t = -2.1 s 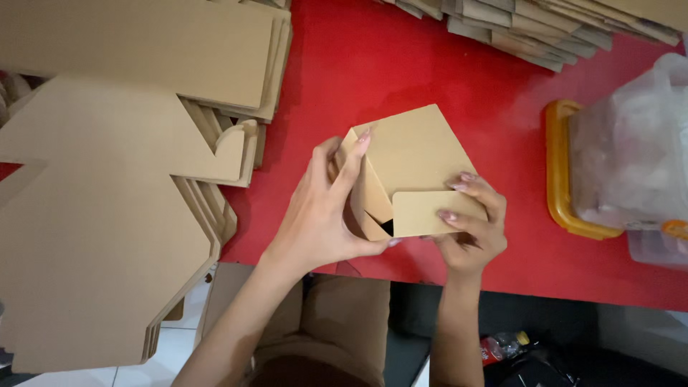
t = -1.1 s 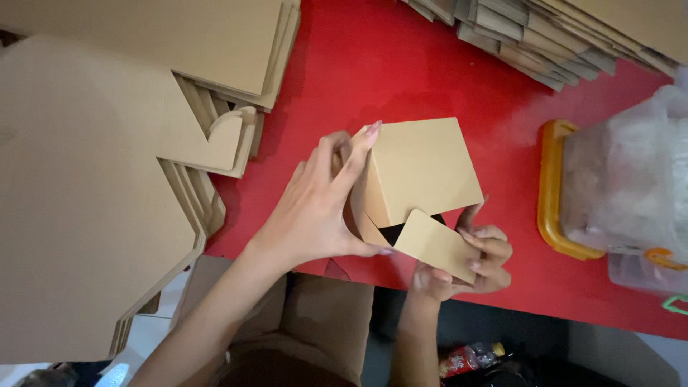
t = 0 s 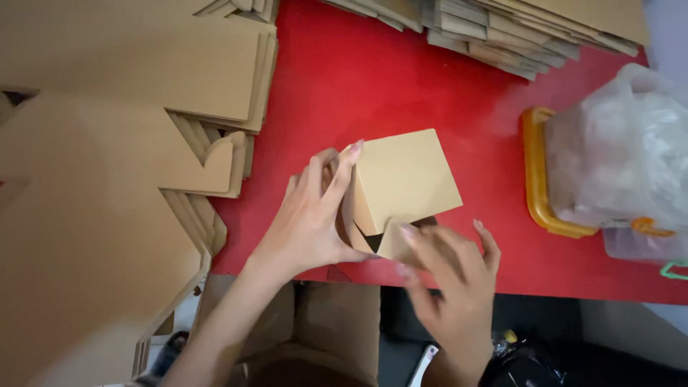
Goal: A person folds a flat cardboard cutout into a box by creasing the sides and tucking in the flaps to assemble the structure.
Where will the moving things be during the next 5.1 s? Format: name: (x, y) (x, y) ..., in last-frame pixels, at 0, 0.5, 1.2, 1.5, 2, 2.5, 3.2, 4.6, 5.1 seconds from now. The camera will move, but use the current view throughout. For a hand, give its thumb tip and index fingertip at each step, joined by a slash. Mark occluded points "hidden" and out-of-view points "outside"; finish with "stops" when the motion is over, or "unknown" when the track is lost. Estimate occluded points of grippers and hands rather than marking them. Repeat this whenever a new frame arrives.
brown cardboard box: (400, 196) (404, 201) (406, 196) (399, 185) (393, 209) (357, 208) (364, 219) (360, 191) (363, 194)
left hand: (378, 257)/(356, 146) (383, 266)/(363, 150) (381, 262)/(372, 143) (368, 243)/(355, 134) (365, 247)/(355, 147) (356, 144)/(351, 146) (386, 174)/(394, 147) (353, 258)/(295, 161) (347, 265)/(300, 165)
right hand: (401, 261)/(407, 232) (397, 262)/(406, 250) (390, 254)/(420, 226) (431, 235)/(475, 213) (455, 217)/(452, 164) (405, 211)/(429, 168) (358, 262)/(371, 222) (388, 220)/(437, 197) (403, 221)/(436, 202)

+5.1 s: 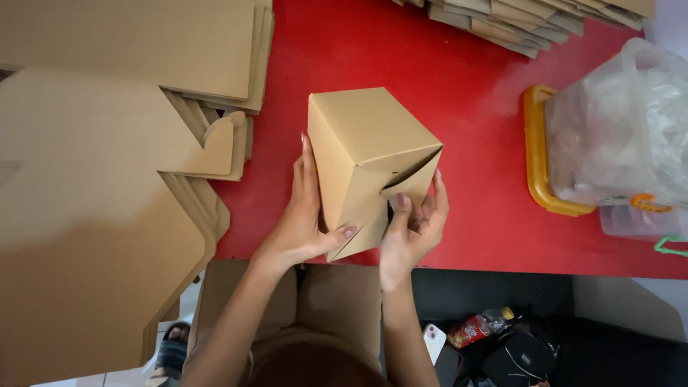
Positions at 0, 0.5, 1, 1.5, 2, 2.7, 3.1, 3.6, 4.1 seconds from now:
brown cardboard box: (368, 168) (369, 169) (371, 167) (379, 171) (380, 173) (382, 174) (392, 189) (405, 203) (398, 182)
left hand: (353, 240)/(302, 137) (355, 243)/(302, 140) (358, 242)/(308, 139) (364, 255)/(317, 154) (359, 252)/(318, 152) (353, 251)/(321, 153) (370, 274)/(314, 178) (384, 265)/(336, 212) (354, 209)/(339, 156)
right hand: (408, 194)/(442, 174) (406, 201)/(434, 183) (380, 200)/(435, 174) (409, 197)/(443, 178) (409, 201)/(447, 182) (397, 200)/(435, 176) (440, 212)/(482, 176) (430, 221)/(477, 178) (427, 197)/(477, 157)

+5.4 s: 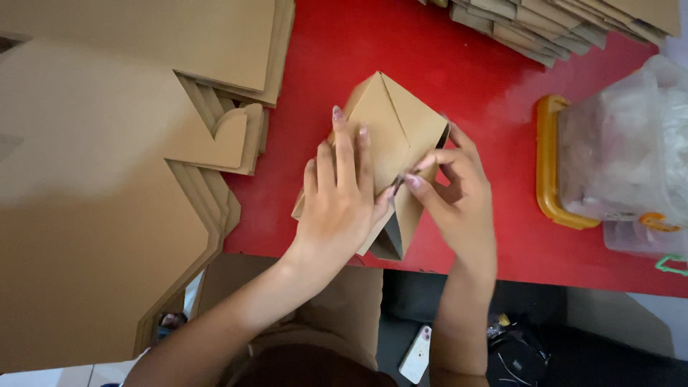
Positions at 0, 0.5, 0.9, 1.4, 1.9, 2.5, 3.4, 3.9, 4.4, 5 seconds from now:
brown cardboard box: (382, 161) (382, 163) (358, 150) (382, 155) (386, 157) (432, 119) (487, 75) stops
die-cut cardboard sheet: (99, 99) (99, 99) (99, 99) (99, 99) (99, 99) (99, 99) (99, 99) (99, 99) (104, 106) (86, 106)
left hand: (395, 180)/(361, 129) (393, 177)/(363, 128) (374, 270)/(336, 134) (356, 246)/(325, 168) (386, 162)/(363, 108) (437, 106)/(410, 78) (43, 224)/outside (162, 218)/(46, 158) (67, 102)/outside (42, 63)/(4, 64)
right hand: (411, 178)/(419, 170) (423, 168)/(457, 140) (423, 137)/(424, 97) (356, 181)/(344, 149) (399, 171)/(421, 130) (473, 125)/(493, 100) (211, 174)/(223, 122) (233, 169)/(230, 122) (241, 165)/(224, 112) (203, 118)/(188, 88)

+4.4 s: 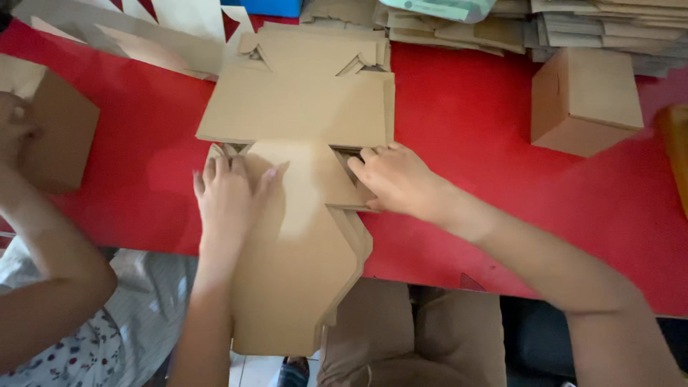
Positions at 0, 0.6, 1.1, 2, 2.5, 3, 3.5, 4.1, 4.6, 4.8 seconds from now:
die-cut cardboard sheet: (290, 174) (292, 175) (456, 64) (425, 174) (421, 202) (418, 206) (420, 206) (412, 212) (415, 226) (413, 239)
left hand: (276, 174)/(238, 160) (272, 153)/(246, 158) (319, 128)/(279, 26) (438, 176)/(418, 178) (445, 290)/(437, 313) (509, 245)/(502, 193) (484, 228)/(482, 190) (503, 259)/(504, 210) (525, 264)/(509, 233) (517, 272)/(500, 225)
right hand: (375, 205)/(361, 168) (367, 170)/(357, 153) outside/(511, 1) (468, 311)/(466, 217) (501, 268)/(482, 253) (486, 207)/(483, 206) (487, 212)/(497, 179) (485, 168)/(495, 146) (492, 191)/(501, 170) (498, 205)/(485, 170)

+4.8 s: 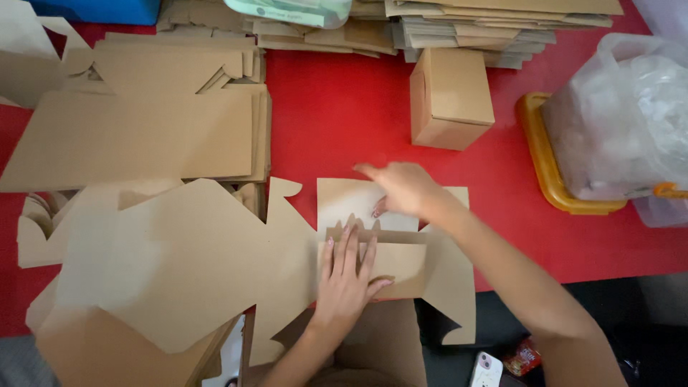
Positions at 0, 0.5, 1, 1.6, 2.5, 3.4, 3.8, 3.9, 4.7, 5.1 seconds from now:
die-cut cardboard sheet: (290, 266) (277, 263) (288, 261) (297, 262) (297, 263) (300, 226) (352, 162) (351, 164) (344, 170) (351, 172)
left hand: (395, 280)/(372, 238) (338, 278)/(317, 257) (381, 264)/(351, 221) (396, 263)/(398, 235) (382, 262)/(369, 227) (404, 271)/(394, 230) (394, 249)/(394, 224) (395, 251)/(393, 223) (358, 375)/(358, 322) (328, 360)/(318, 308)
right hand: (376, 214)/(361, 179) (363, 281)/(354, 241) (359, 296)/(360, 252) (467, 274)/(454, 278) (441, 229)/(437, 214) (470, 252)/(453, 241) (434, 295)/(436, 254) (425, 318)/(425, 259) (411, 368)/(412, 277) (448, 275)/(457, 225)

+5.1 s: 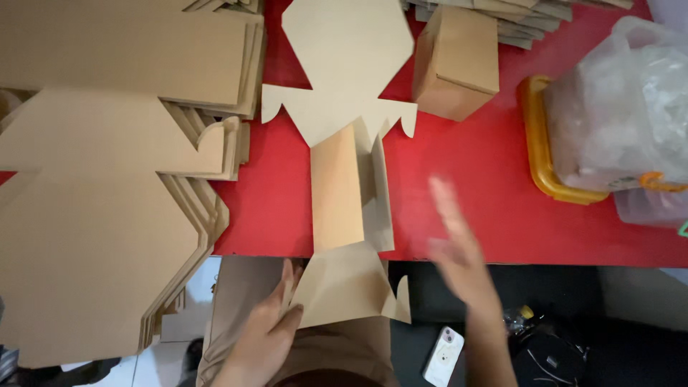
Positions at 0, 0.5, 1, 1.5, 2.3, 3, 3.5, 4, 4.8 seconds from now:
die-cut cardboard sheet: (344, 116) (332, 117) (336, 119) (332, 117) (334, 116) (336, 118) (354, 134) (352, 144) (330, 167)
left hand: (298, 306)/(294, 255) (338, 310)/(290, 266) (336, 309)/(359, 284) (333, 295)/(349, 289) (335, 338)/(360, 321) (311, 206)/(303, 175) (296, 129)/(280, 97) (318, 133)/(307, 100) (343, 162)/(346, 122)
right hand: (432, 230)/(448, 181) (311, 209)/(306, 171) (328, 197)/(322, 159) (324, 198)/(316, 158) (302, 260)/(295, 183) (362, 121)/(380, 105) (400, 132)/(407, 127) (377, 138)/(414, 97) (395, 155)/(366, 147)

